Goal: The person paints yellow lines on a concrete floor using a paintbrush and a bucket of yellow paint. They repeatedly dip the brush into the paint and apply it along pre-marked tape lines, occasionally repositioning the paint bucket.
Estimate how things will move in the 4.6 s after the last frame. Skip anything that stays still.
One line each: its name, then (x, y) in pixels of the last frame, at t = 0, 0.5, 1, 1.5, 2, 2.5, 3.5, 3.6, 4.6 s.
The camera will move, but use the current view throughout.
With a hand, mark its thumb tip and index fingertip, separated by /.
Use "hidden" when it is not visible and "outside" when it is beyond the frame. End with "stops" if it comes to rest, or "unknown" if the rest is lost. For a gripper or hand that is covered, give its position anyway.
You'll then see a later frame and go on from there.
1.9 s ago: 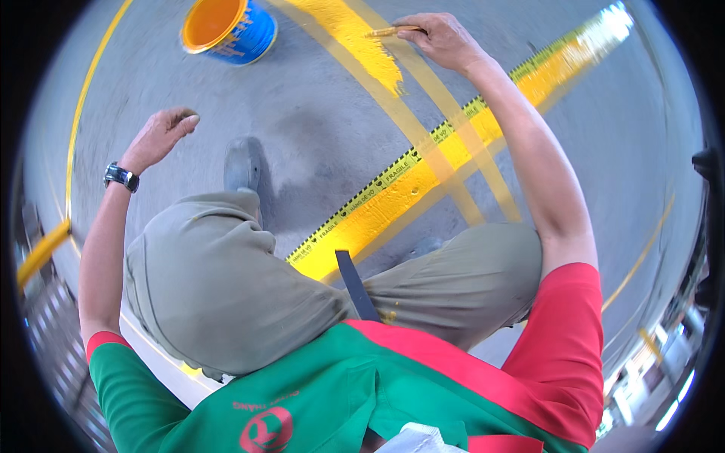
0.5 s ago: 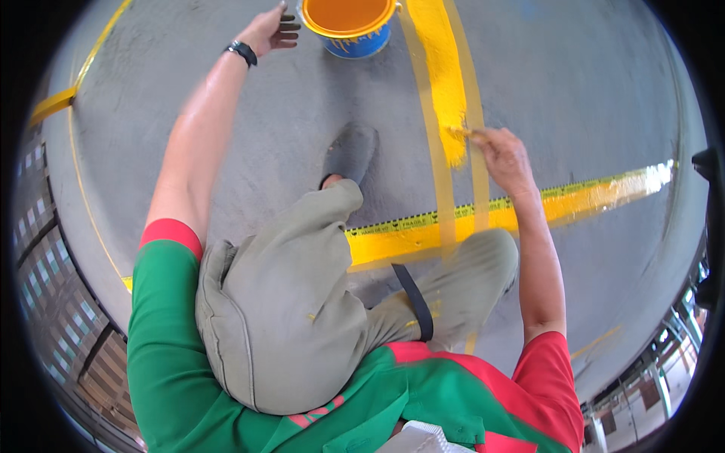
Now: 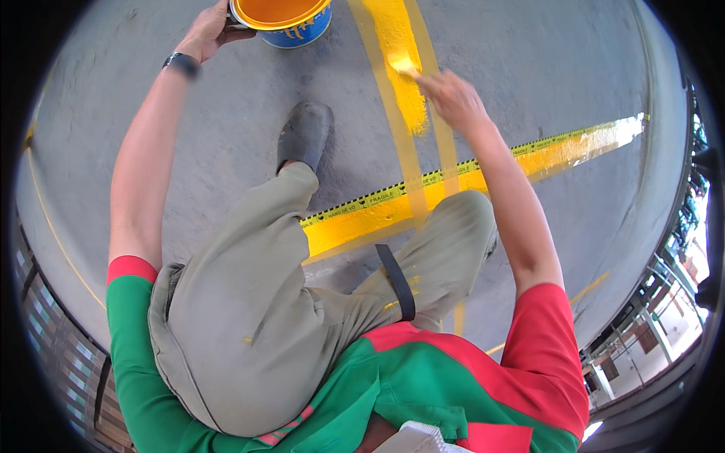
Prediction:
blue bucket of yellow paint: (283, 17) (302, 34) (336, 55) (355, 62) (371, 66) (354, 62) (251, 92) (251, 92) (244, 101)
wooden-handled paintbrush: (411, 72) (417, 81) (349, 54) (398, 66) (415, 78) (467, 142) (438, 168) (438, 164) (418, 74)
left hand: outside/(246, 5) (242, 39)/(263, 41) (281, 53)/(288, 60) (294, 56)/(299, 67) (302, 55)/(312, 63) (281, 50)/(294, 54) (194, 90)/(211, 88) (193, 91)/(211, 89) (186, 101)/(204, 96)
right hand: (431, 92)/(416, 75) (434, 87)/(428, 75) (358, 54)/(359, 45) (443, 65)/(434, 62) (466, 109)/(453, 103) (494, 162)/(491, 151) (450, 164)/(443, 158) (449, 155)/(443, 150) (440, 91)/(430, 83)

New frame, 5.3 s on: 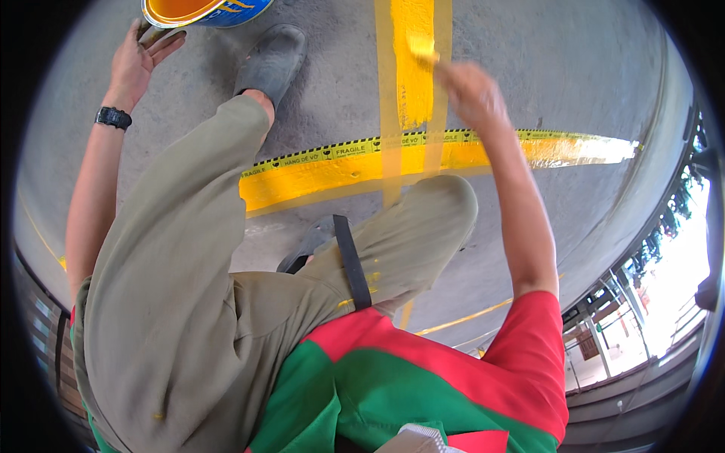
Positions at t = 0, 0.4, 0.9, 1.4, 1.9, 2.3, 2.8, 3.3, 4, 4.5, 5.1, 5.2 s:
blue bucket of yellow paint: (206, 11) (208, 6) (212, 4) (213, 6) (208, 12) outside outside outside outside (215, 54) (278, 162) (282, 166)
wooden-handled paintbrush: (431, 58) (434, 67) outside outside (418, 21) (431, 44) (427, 71) (422, 98) (437, 50) (417, 175) (421, 159) (423, 171)
left hand: (139, 20)/(163, 16) (138, 23)/(159, 20) (133, 28)/(154, 25) (141, 19)/(161, 16) (155, 15)/(173, 16) (164, 16)/(179, 17) (158, 25)/(170, 23) (134, 7)/(139, 0) unknown
right hand: (446, 73)/(439, 60) (449, 72)/(453, 73) outside outside (434, 39)/(427, 25) (450, 33)/(446, 26) outside (437, 121)/(433, 106) (447, 64)/(444, 51) (429, 185)/(425, 174) (432, 165)/(433, 154) (431, 169)/(433, 158)

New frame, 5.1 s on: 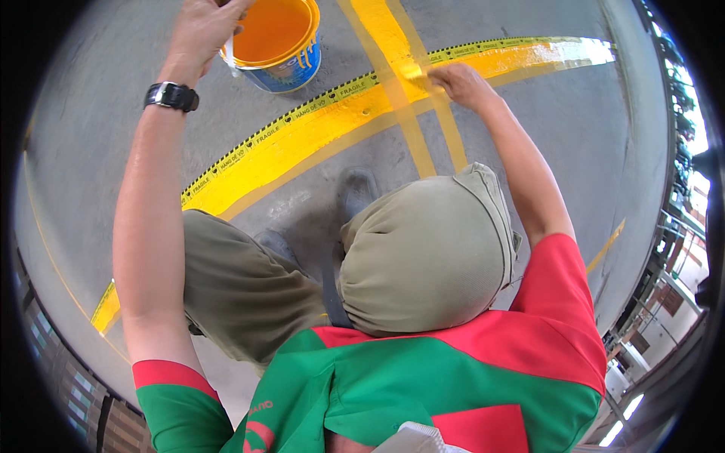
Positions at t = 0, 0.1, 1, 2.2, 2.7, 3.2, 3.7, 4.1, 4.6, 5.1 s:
blue bucket of yellow paint: (274, 41) (277, 40) (290, 82) (358, 100) (341, 106) stops
wooden-handled paintbrush: (421, 75) (429, 85) (469, 79) (384, 98) (379, 87) (393, 100) (427, 61) (425, 56) (435, 103) (416, 65)
left hand: outside outside (303, 22)/(292, 18) (336, 68)/(328, 57) (333, 69)/(321, 61) (324, 75)/(316, 65) (301, 94)/(279, 77) (277, 122)/(244, 93) (219, 160)/(198, 145) (222, 156)/(204, 142)
right hand: (433, 73)/(430, 67) (434, 75)/(431, 69) (489, 80)/(487, 74) (420, 87)/(405, 79) (431, 95)/(414, 92) (436, 120)/(428, 107) (444, 70)/(441, 60) (439, 67)/(436, 57) (453, 102)/(448, 94) (434, 59)/(429, 52)

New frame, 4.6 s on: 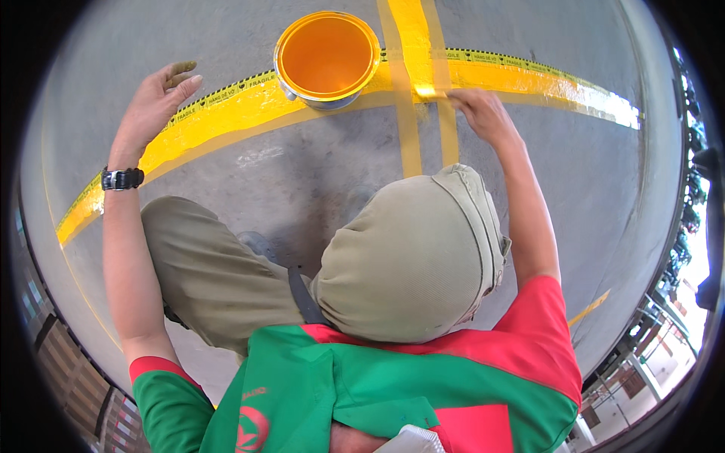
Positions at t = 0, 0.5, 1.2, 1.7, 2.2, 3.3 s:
wooden-handled paintbrush: (437, 94) (429, 53) (445, 97) (444, 129) (442, 160) (435, 35)
left hand: (199, 76)/(192, 64) (204, 75)/(198, 64) (208, 69)/(201, 57) (185, 78)/(178, 70) (168, 86)/(159, 78) (184, 75)/(176, 70)
right hand: (456, 97)/(454, 89) (448, 51)/(445, 44) (462, 99)/(459, 93) (471, 182)/(462, 177) (461, 167)/(451, 158) (454, 50)/(448, 42)

